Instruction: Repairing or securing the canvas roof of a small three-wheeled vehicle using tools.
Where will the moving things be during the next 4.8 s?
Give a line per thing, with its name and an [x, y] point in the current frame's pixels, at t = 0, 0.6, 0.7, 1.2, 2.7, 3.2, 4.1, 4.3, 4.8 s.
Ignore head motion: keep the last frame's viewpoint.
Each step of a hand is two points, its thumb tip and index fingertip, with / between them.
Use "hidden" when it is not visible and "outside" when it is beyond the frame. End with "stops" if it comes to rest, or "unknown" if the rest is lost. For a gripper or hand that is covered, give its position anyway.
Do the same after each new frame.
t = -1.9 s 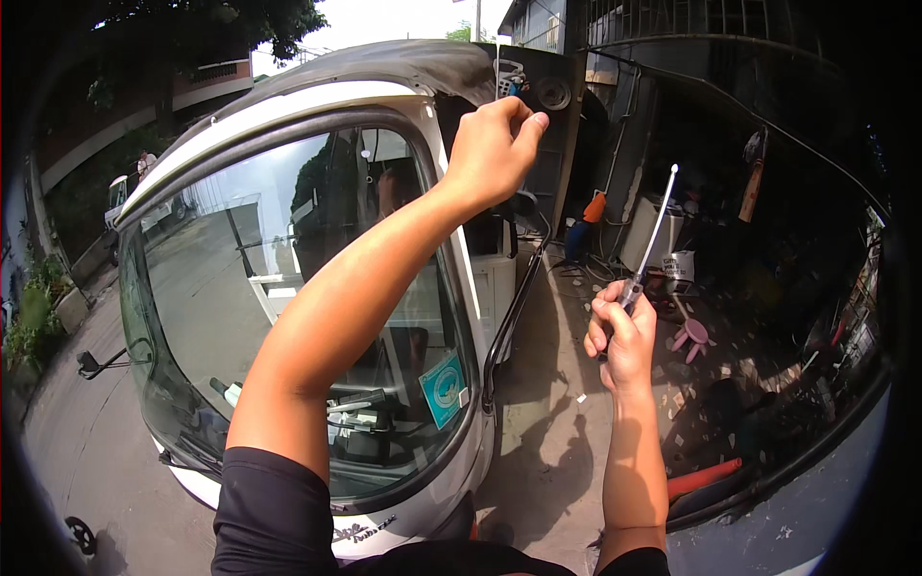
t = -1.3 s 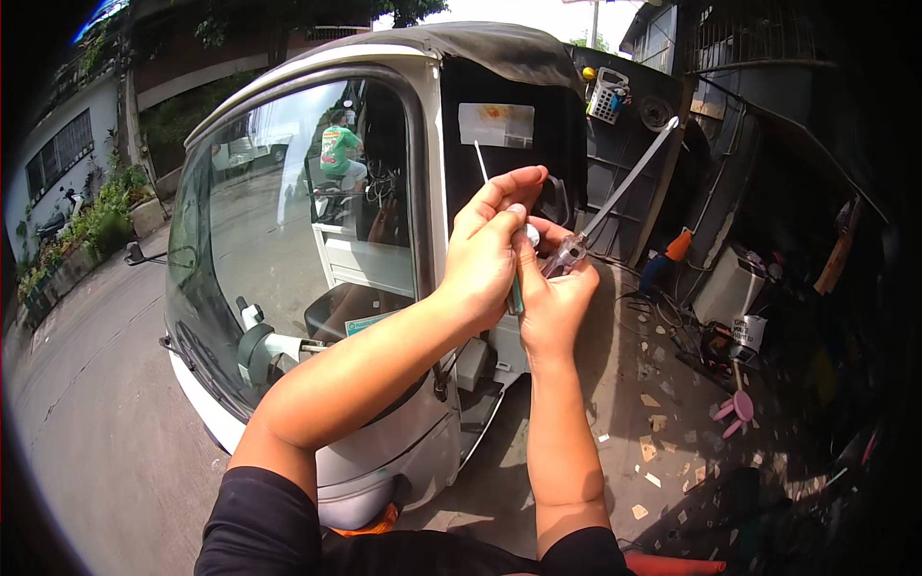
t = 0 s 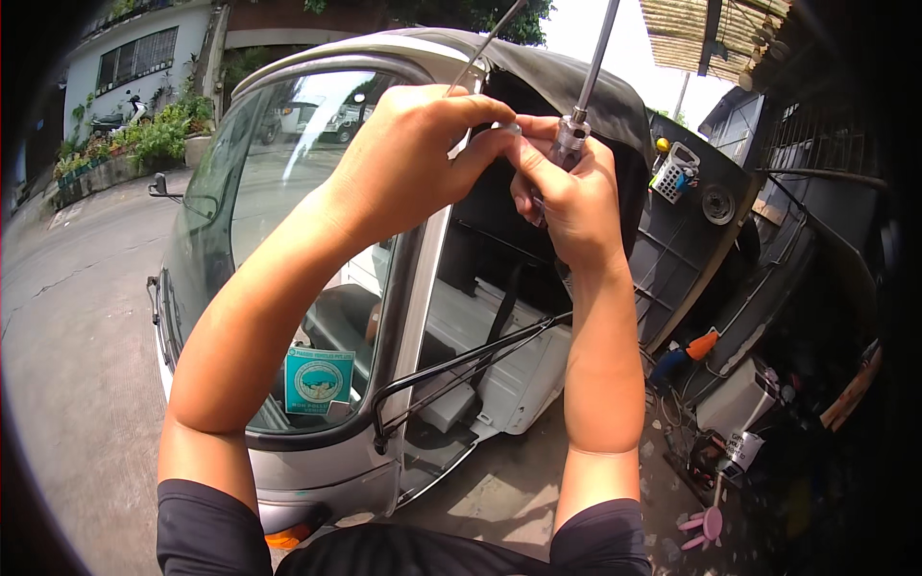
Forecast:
large clear-handled screwdriver: [579, 118] [545, 121] [541, 122] [568, 91] [535, 104] hidden hidden hidden [482, 69]
thin green-handled screwdriver: [461, 79] [433, 86] [434, 88] hidden hidden hidden hidden hidden hidden
small round silver fastener: [510, 130] [482, 124] [477, 124] [495, 61] hidden hidden hidden hidden hidden
left hand: [505, 138]/[509, 106] [480, 140]/[475, 115] [476, 141]/[475, 115] [493, 53]/[481, 41] [469, 40]/[453, 40] [478, 28]/[454, 34] [481, 46]/[464, 34] [483, 42]/[471, 29] [472, 52]/[457, 49]
right hand: [516, 135]/[504, 129] [501, 135]/[489, 132] [496, 139]/[484, 134] [526, 71]/[506, 84] [527, 43]/[521, 59] [512, 32]/[525, 17] [508, 50]/[495, 44] [506, 53]/[492, 43] [521, 84]/[509, 71]

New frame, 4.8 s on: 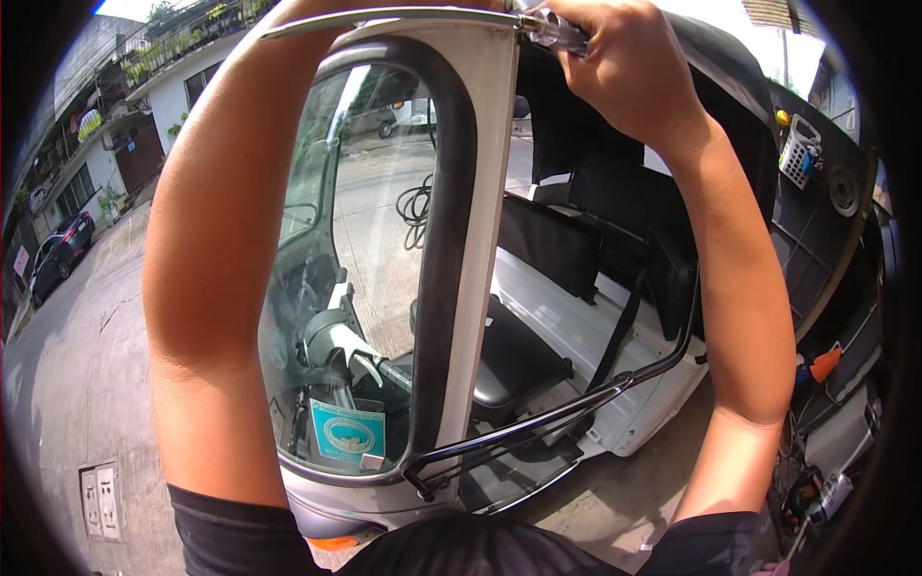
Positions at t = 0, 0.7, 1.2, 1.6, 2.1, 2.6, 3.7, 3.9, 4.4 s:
large clear-handled screwdriver: [497, 20] [492, 25] [708, 302] [520, 533] [370, 575] outside [123, 439] [124, 419] [152, 369]
thin green-handled screwdriver: hidden hidden hidden [156, 379] outside outside [114, 465] [117, 439] [145, 381]
small round silver fastener: hidden hidden hidden hidden hidden hidden [121, 456] [122, 433] hidden
left hand: [491, 3]/[472, 6] outside outside [193, 400]/[214, 395] outside outside [120, 458]/[118, 453] [123, 436]/[123, 431] [148, 368]/[150, 367]
right hand: [567, 29]/[541, 14] [551, 39]/[539, 23] [670, 329]/[662, 317] [517, 547]/[506, 545] outside outside [121, 455]/[123, 451] [119, 432]/[123, 431] [149, 378]/[152, 373]

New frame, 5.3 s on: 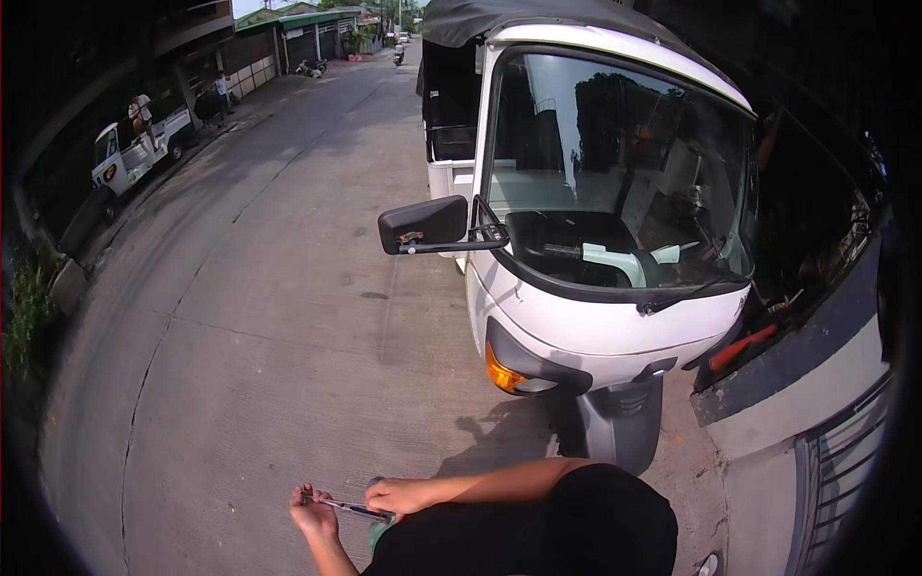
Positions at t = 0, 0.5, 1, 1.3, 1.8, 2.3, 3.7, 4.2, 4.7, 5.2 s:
large clear-handled screwdriver: [349, 507] [303, 416] [320, 248] [415, 115] [504, 94] [494, 90] [479, 27] [477, 37] [474, 75] [470, 70]
thin green-handled screwdriver: [323, 500] [302, 382] [358, 248] [432, 199] [493, 128] [519, 51] [520, 44] [529, 35] [520, 29] [519, 25]
left hand: [299, 489]/[297, 484] [272, 379]/[275, 378] [338, 203]/[343, 220] [421, 56]/[439, 79] [500, 30]/[512, 47] [505, 39]/[505, 49] [504, 21]/[494, 21] [511, 34]/[500, 27] [508, 31]/[502, 29] [503, 37]/[497, 28]
right hand: [369, 506]/[378, 511] [319, 398]/[322, 400] [365, 272]/[364, 259] [415, 222]/[438, 215] [485, 140]/[497, 134] [522, 59]/[530, 56] [527, 49]/[534, 54] [537, 36]/[539, 36] [533, 35]/[534, 35] [526, 29]/[532, 32]

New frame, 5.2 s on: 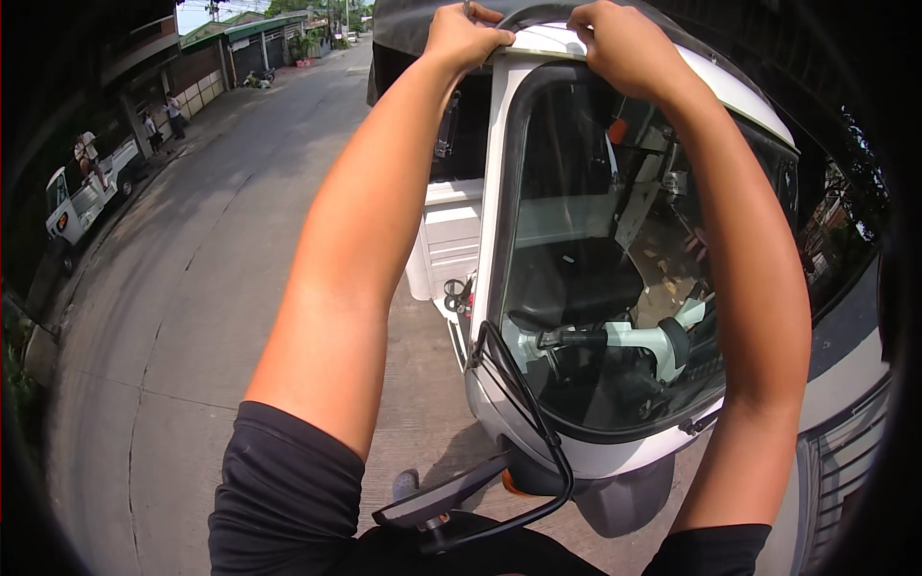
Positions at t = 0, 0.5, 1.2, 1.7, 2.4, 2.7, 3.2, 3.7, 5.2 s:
large clear-handled screwdriver: [452, 94] [468, 66] [493, 25] [422, 101] [439, 45] [446, 22] [414, 83] [412, 90] [463, 66]
thin green-handled screwdriver: [565, 23] hidden hidden hidden [541, 18] [555, 19] [580, 20] [572, 16] hidden
left hand: [507, 37]/[495, 23] [511, 41]/[488, 37] [510, 27]/[493, 25] [512, 28]/[491, 39] [484, 39]/[454, 39] [479, 55]/[461, 36] [487, 59]/[481, 59] [493, 60]/[482, 57] [494, 56]/[485, 52]
right hand: [583, 34]/[584, 38] outside outside [597, 5]/[595, 8] [556, 8]/[563, 9] [571, 3]/[578, 5] [589, 9]/[596, 10] [591, 10]/[599, 19] outside

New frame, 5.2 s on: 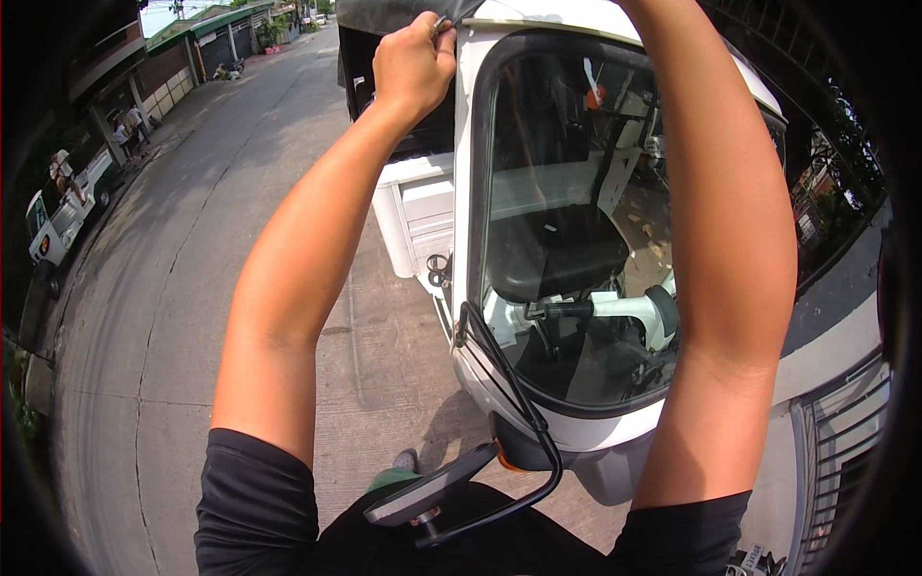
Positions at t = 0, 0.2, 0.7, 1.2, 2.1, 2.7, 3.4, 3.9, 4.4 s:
large clear-handled screwdriver: [418, 43] [415, 46] [412, 79] [421, 94] [444, 93] [424, 99] hidden hidden [339, 229]
thin green-handled screwdriver: hidden hidden hidden outside outside outside [541, 8] [746, 32] [375, 290]
left hand: [450, 31]/[440, 27] [452, 29]/[442, 25] [463, 31]/[451, 37] [474, 35]/[465, 37] [484, 37]/[477, 36] [465, 37]/[451, 36] [498, 3]/[475, 6] outside [252, 106]/[283, 91]
right hand: outside outside outside outside outside outside [546, 2]/outside [777, 98]/[758, 58] [335, 257]/[355, 258]

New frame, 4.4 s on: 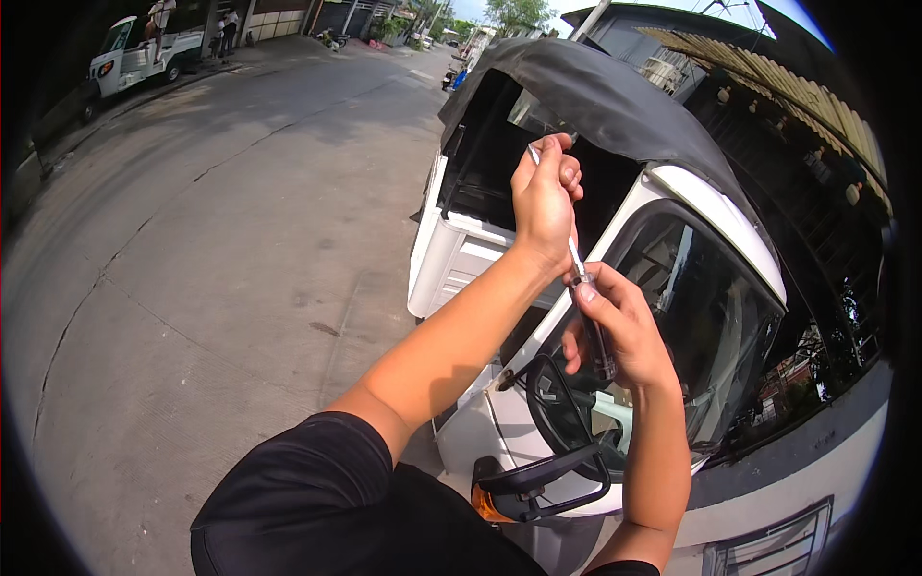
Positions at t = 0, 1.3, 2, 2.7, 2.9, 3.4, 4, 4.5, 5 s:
large clear-handled screwdriver: [573, 259] [712, 208] [704, 190] [708, 194] [709, 190] [704, 193] [699, 184] [722, 195] [706, 194]
thin green-handled screwdriver: [588, 310] [596, 146] [599, 130] [616, 139] [613, 135] [603, 131] [608, 134] [624, 146] [596, 137]
left hand: [551, 133]/[569, 141] [655, 161]/[659, 141] [641, 153]/[636, 148] [637, 162]/[639, 157] [635, 158]/[638, 153] [631, 156]/[637, 152] [641, 159]/[642, 153] [661, 174]/[661, 176] [640, 159]/[647, 155]
right hand: [588, 277]/[568, 283] [723, 227]/[731, 217] [716, 215]/[718, 202] [723, 211]/[726, 196] [726, 201]/[726, 201] [726, 219]/[721, 199] [709, 188]/[717, 192] [731, 201]/[728, 199] [717, 198]/[714, 204]

